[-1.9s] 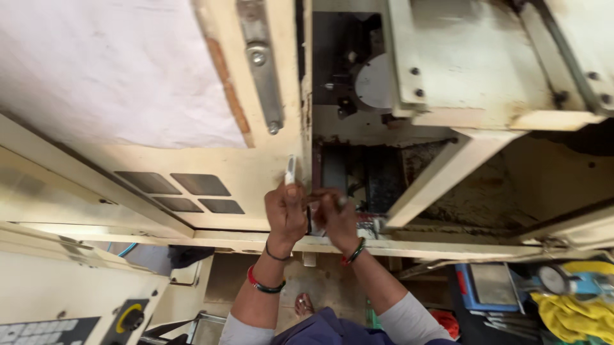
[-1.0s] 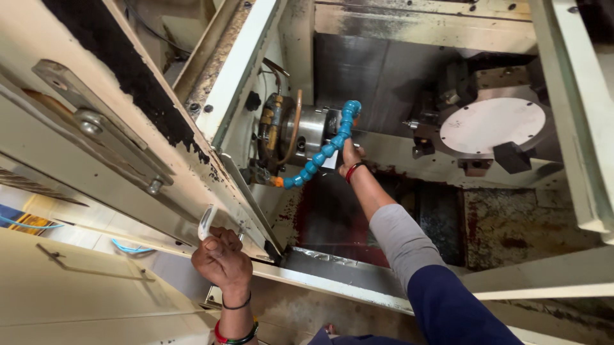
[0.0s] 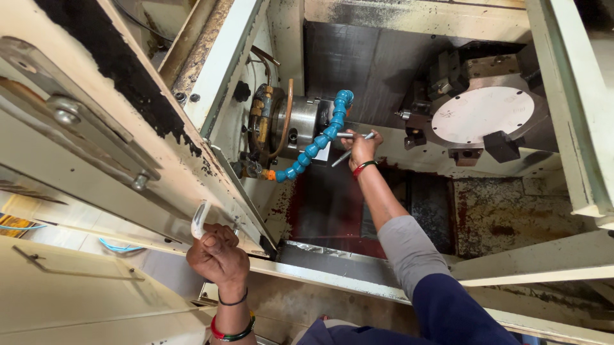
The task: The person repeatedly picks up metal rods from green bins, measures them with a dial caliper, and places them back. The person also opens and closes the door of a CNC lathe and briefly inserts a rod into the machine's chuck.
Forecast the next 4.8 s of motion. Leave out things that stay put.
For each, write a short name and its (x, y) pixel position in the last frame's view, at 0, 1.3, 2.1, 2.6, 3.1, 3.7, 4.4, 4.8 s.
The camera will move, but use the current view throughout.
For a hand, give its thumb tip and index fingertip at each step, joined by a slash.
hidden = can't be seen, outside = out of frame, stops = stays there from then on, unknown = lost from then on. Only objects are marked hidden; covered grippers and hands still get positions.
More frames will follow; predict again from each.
cream sliding lathe door: (101, 144) (107, 137) (105, 133) (99, 127) (233, 154) (325, 184) (392, 231) (459, 253)
steel rod: (342, 158) (341, 133) (343, 128) (343, 128) (343, 128) hidden hidden hidden
steel rod: (353, 135) (322, 172) (367, 123) (352, 182) hidden hidden hidden outside
left hand: (209, 243)/(221, 243) (207, 242)/(217, 246) (216, 234)/(224, 233) (201, 207)/(210, 218) (246, 164)/(245, 156) (379, 210)/(358, 186) (530, 288)/(513, 262) (583, 322)/(563, 307)
right hand: (355, 134)/(371, 129) (331, 146)/(348, 132) (396, 100)/(394, 104) (351, 141)/(353, 144) (269, 296)/(266, 286) outside (349, 324)/(345, 305) outside

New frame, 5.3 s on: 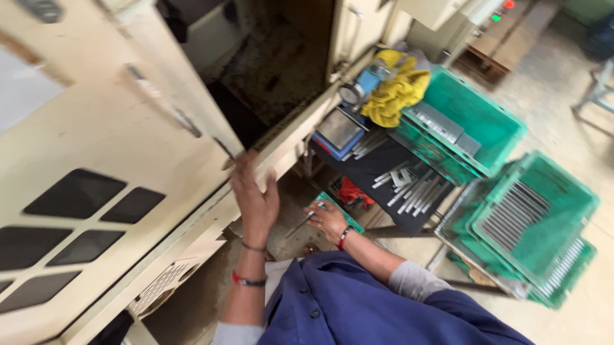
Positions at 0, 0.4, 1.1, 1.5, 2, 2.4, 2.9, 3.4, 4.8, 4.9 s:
steel rod: (300, 224) (296, 214) (287, 226) (291, 222) (285, 222) (279, 225) (243, 234) (286, 224) (298, 237) (296, 237)
metal snap gauge: (401, 177) (401, 177) (399, 181) (406, 170) (387, 174) (306, 230) (270, 221) (294, 228) (296, 246) (295, 245)
left hand: (273, 173)/(249, 156) (294, 223)/(293, 220) (286, 234)/(286, 238) (289, 231)/(291, 233) (284, 229)/(284, 231) (294, 225)/(288, 235) (266, 227)/(257, 236) (284, 236)/(280, 219) (295, 247)/(292, 243) (294, 248)/(292, 244)
right hand: (315, 206)/(314, 204) (351, 185)/(362, 178) (404, 164)/(423, 170) (395, 173)/(419, 171) (376, 177)/(394, 165) (307, 244)/(301, 228) (281, 204)/(281, 215) (287, 209)/(286, 220) (281, 227)/(289, 245) (281, 227)/(287, 244)

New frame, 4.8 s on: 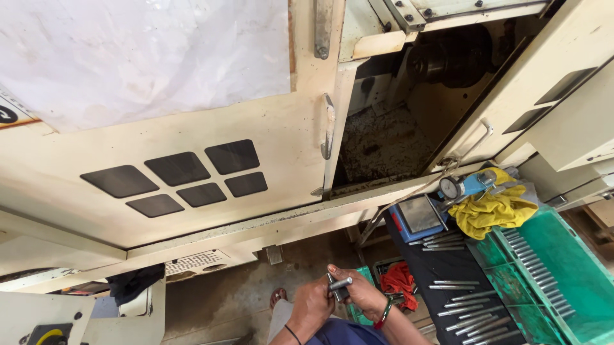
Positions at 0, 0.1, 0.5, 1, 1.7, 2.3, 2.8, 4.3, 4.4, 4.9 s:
steel rod: (339, 285) (338, 284) (340, 248) (349, 246) (342, 277) (339, 255) (345, 262) (343, 302) (341, 302) (344, 295)
metal snap gauge: (338, 290) (337, 289) (337, 253) (349, 251) (354, 269) (348, 261) (348, 267) (333, 297) (331, 297) (336, 288)
left hand: (331, 292)/(331, 287) (331, 293)/(331, 288) (336, 257)/(333, 251) (338, 253)/(332, 247) (350, 283)/(343, 286) (334, 267)/(331, 253) (338, 273)/(332, 264) (354, 311)/(340, 314) (352, 310)/(340, 312) (353, 304)/(335, 307)
right hand: (331, 266)/(330, 286) (332, 265)/(328, 285) (343, 236)/(332, 251) (352, 228)/(341, 241) (350, 240)/(351, 263) (351, 242)/(342, 258) (348, 247)/(344, 264) (324, 281)/(333, 291) (321, 280)/(337, 292) (327, 283)/(324, 282)

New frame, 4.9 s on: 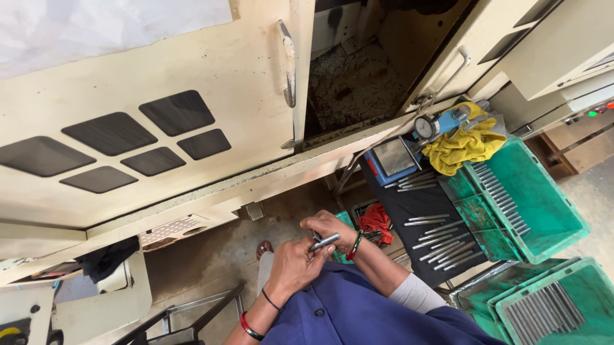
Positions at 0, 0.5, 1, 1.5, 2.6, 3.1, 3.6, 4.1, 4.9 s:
steel rod: (324, 242) (324, 246) (314, 220) (286, 211) (304, 202) (311, 213) (313, 217) (310, 225) (305, 215)
metal snap gauge: (316, 237) (313, 242) (333, 200) (328, 198) (313, 210) (315, 218) (313, 222) (310, 230) (300, 221)
left hand: (333, 250)/(316, 255) (332, 248)/(322, 256) (324, 229)/(310, 218) (306, 216)/(296, 222) (298, 216)/(296, 199) (297, 225)/(298, 211) (301, 224)/(297, 217) (307, 237)/(304, 240) (303, 227)/(303, 224)
right hand: (307, 233)/(304, 232) (299, 228)/(315, 235) (339, 172)/(337, 195) (348, 182)/(345, 188) (319, 196)/(309, 204) (318, 196)/(309, 209) (308, 202)/(309, 218) (301, 213)/(307, 226) (299, 203)/(298, 218)

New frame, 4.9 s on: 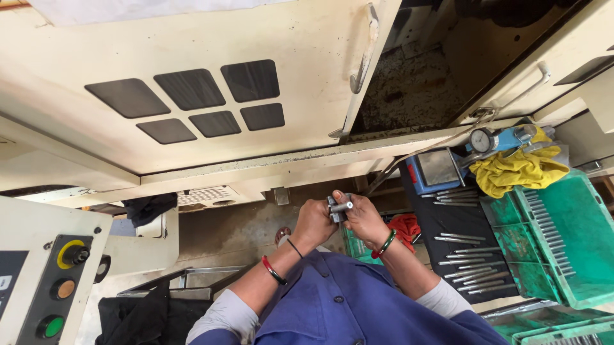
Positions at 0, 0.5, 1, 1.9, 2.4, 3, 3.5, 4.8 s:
steel rod: (341, 207) (350, 237) (351, 242) (333, 244) (328, 246) (331, 247) (330, 249) (400, 249)
metal snap gauge: (336, 212) (346, 242) (344, 238) (324, 241) (319, 243) (321, 244) (322, 245) (421, 256)
left hand: (336, 218)/(337, 215) (353, 258)/(332, 251) (356, 256)/(338, 253) (337, 257)/(321, 257) (331, 259)/(317, 259) (332, 260)/(315, 262) (332, 265)/(313, 260) (407, 251)/(393, 254)
right hand: (339, 193)/(334, 209) (335, 212)/(337, 236) (334, 224)/(335, 233) (320, 229)/(318, 236) (314, 231)/(315, 240) (315, 233)/(317, 240) (319, 230)/(318, 241) (431, 247)/(424, 250)

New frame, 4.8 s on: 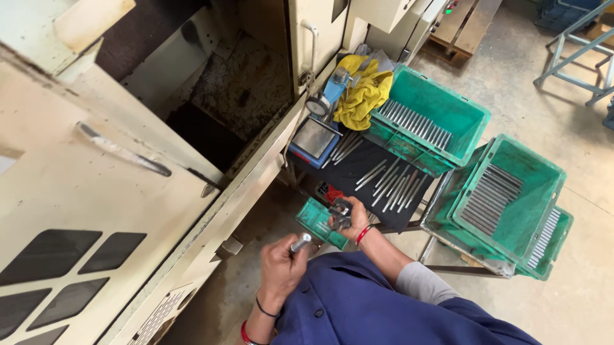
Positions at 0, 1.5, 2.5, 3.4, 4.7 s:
steel rod: (299, 243) (442, 107) hidden hidden hidden
metal snap gauge: (341, 213) (356, 154) stops
steel rod: hidden hidden hidden (376, 162) (280, 202)
left hand: (305, 240)/(298, 252) (442, 115)/(437, 112) (423, 121)/(426, 120) (364, 176)/(360, 169) (290, 229)/(286, 225)
right hand: (345, 198)/(342, 204) (450, 117)/(450, 116) (455, 119)/(455, 117) (455, 114)/(456, 113) (257, 200)/(258, 198)

